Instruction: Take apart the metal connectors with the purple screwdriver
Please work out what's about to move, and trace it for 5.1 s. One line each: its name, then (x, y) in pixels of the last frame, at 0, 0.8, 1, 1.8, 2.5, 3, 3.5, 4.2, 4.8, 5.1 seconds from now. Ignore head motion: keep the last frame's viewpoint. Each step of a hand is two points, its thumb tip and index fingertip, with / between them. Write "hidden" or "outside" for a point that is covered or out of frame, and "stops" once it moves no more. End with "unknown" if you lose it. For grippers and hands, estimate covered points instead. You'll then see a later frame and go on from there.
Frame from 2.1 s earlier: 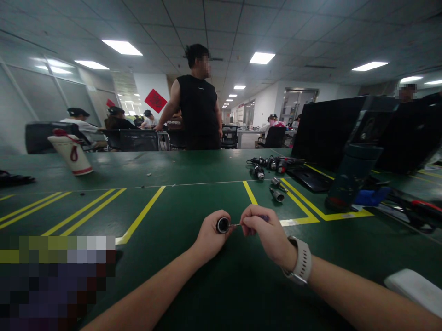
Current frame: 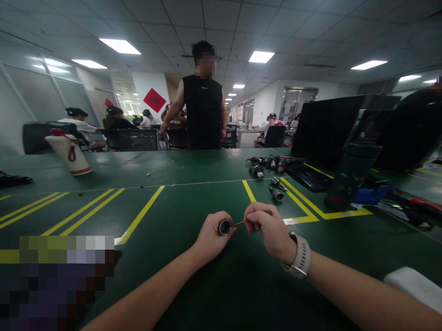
purple screwdriver: (251, 220) (252, 214) (253, 213) (249, 201) hidden hidden (266, 173) (243, 200) (247, 217) (244, 224)
round metal connector: (224, 227) (221, 222) (219, 220) (240, 206) (262, 198) stops
round metal connector: (276, 182) (276, 182) (276, 182) (276, 182) (275, 182) (275, 182) (261, 174) (211, 212) (214, 215) (218, 219)
left hand: (236, 230)/(232, 231) (236, 226)/(230, 225) (234, 224)/(228, 223) (236, 228)/(228, 200) (236, 228)/(234, 206) (237, 227)/(234, 207) (235, 216)/(231, 205) (223, 214)/(220, 213) (225, 217)/(221, 218) (226, 219)/(223, 222)
right hand: (250, 216)/(247, 224) (254, 210)/(252, 216) (256, 208)/(254, 213) (247, 212)/(242, 209) (269, 186)/(267, 185) (273, 179)/(275, 176) (258, 177)/(260, 173) (244, 202)/(234, 191) (236, 212)/(238, 223) (232, 219)/(235, 229)

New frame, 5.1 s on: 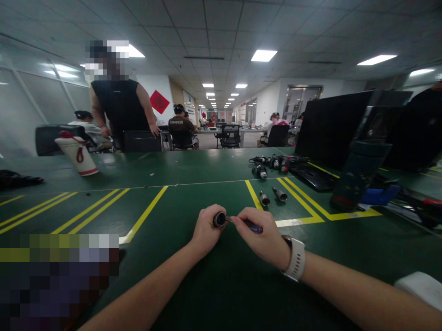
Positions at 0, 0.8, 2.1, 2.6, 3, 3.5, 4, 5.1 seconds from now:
purple screwdriver: (246, 224) (250, 218) (245, 215) stops
right hand: (234, 219)/(237, 230) (238, 209)/(241, 223) (243, 203)/(242, 215) (242, 204)/(240, 214) (242, 203)/(241, 214) (243, 205)/(240, 217) (242, 204)/(243, 217) (243, 203)/(244, 216)

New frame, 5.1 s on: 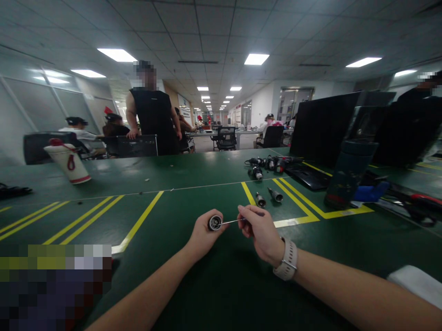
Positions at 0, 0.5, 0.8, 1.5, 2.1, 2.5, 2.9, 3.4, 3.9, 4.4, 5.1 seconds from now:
purple screwdriver: (242, 219) (242, 220) (240, 218) (244, 221) (238, 238) (243, 226) (241, 229) (242, 225) (241, 226) (243, 224) (238, 218)
round metal connector: (215, 222) (215, 223) (214, 221) (214, 221) (213, 220) (213, 220) (210, 218) (209, 218) (209, 218) (207, 218) (213, 221)
left hand: (228, 226)/(223, 225) (229, 226)/(225, 224) (228, 226)/(223, 223) (227, 224)/(222, 224) (226, 223)/(220, 225) (224, 223)/(220, 223) (225, 219)/(218, 221) (225, 219)/(218, 220) (224, 220)/(218, 222) (224, 218)/(217, 220) (225, 223)/(220, 224)
right hand: (238, 206)/(239, 219) (236, 209)/(234, 221) (236, 206)/(236, 218) (236, 211)/(237, 226) (228, 236)/(225, 244) (231, 219)/(234, 234) (230, 222)/(233, 236) (233, 219)/(236, 234) (232, 219)/(235, 234) (235, 215)/(236, 231) (229, 219)/(225, 224)

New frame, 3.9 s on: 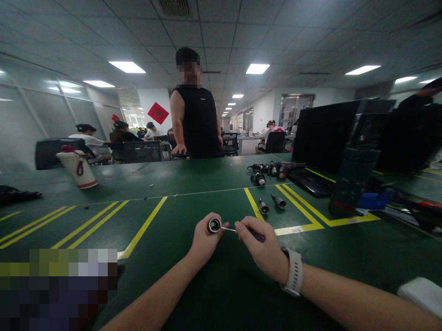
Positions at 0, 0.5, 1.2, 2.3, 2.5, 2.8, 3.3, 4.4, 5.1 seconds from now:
purple screwdriver: (246, 233) (248, 231) (242, 225) (276, 193) (292, 190) (295, 195) (292, 188) (247, 261) outside
round metal connector: (263, 207) (263, 207) (263, 207) (263, 207) (263, 207) (263, 207) (263, 207) (234, 283) outside
round metal connector: (214, 224) (212, 224) (218, 227) (279, 194) (295, 193) (290, 197) hidden (293, 203) (293, 203)
left hand: (229, 226)/(222, 228) (228, 224)/(221, 226) (230, 229)/(225, 230) (233, 233)/(228, 210) (234, 235)/(233, 216) (235, 237)/(235, 220) (237, 240)/(238, 223) (239, 283)/(247, 268) outside
right hand: (237, 225)/(240, 241) (240, 221)/(241, 237) (234, 225)/(230, 230) (269, 193)/(274, 188) (288, 193)/(294, 187) (292, 200)/(294, 194) (287, 189)/(285, 186) (253, 280)/(232, 257) outside

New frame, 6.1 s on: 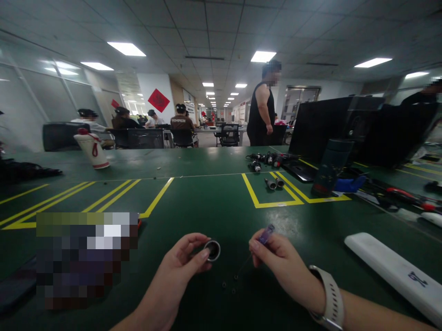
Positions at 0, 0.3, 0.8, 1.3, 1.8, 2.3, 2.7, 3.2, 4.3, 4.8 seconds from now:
purple screwdriver: (260, 242) (258, 248) (254, 246) (255, 266) (250, 310) (256, 309) (257, 257) (252, 255) (249, 315) (263, 308)
round metal connector: (212, 250) (212, 253) (214, 259) (215, 263) (211, 270) (210, 270) (210, 265) (210, 267) (212, 276) (209, 269)
left hand: (211, 246)/(211, 242) (211, 250)/(211, 244) (214, 259)/(216, 244) (219, 265)/(219, 246) (214, 272)/(215, 256) (215, 269)/(216, 256) (213, 266)/(214, 249) (213, 268)/(216, 251) (218, 271)/(222, 260) (215, 268)/(217, 252)
right hand: (248, 240)/(251, 254) (247, 248)/(250, 262) (247, 236)/(248, 248) (245, 269)/(238, 274) (234, 312)/(226, 315) (243, 311)/(237, 313) (244, 257)/(248, 275) (241, 252)/(243, 265) (239, 315)/(226, 313) (247, 304)/(241, 314)

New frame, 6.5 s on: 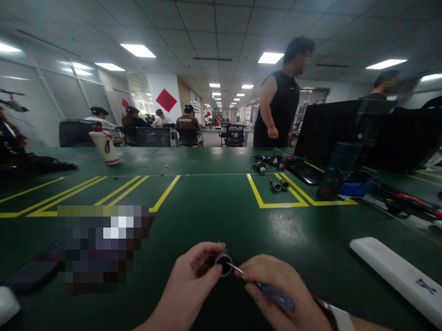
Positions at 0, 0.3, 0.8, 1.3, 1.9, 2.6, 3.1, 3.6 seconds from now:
purple screwdriver: (261, 286) (262, 287) (255, 301) (253, 307) (265, 295) (286, 194) (276, 181) (268, 185)
round metal connector: (224, 264) (224, 262) (222, 266) (221, 269) (223, 269) (281, 194) hidden hidden
left hand: (225, 264)/(227, 249) (224, 266)/(226, 249) (223, 265)/(228, 250) (222, 264)/(230, 252) (224, 266)/(231, 255) (235, 272)/(235, 255) unknown
right hand: (252, 289)/(240, 282) (254, 291)/(242, 283) (245, 299)/(235, 295) (245, 304)/(236, 302) (249, 322)/(241, 318) (286, 201)/(279, 196) (273, 186)/(274, 181) (262, 192)/(264, 186)

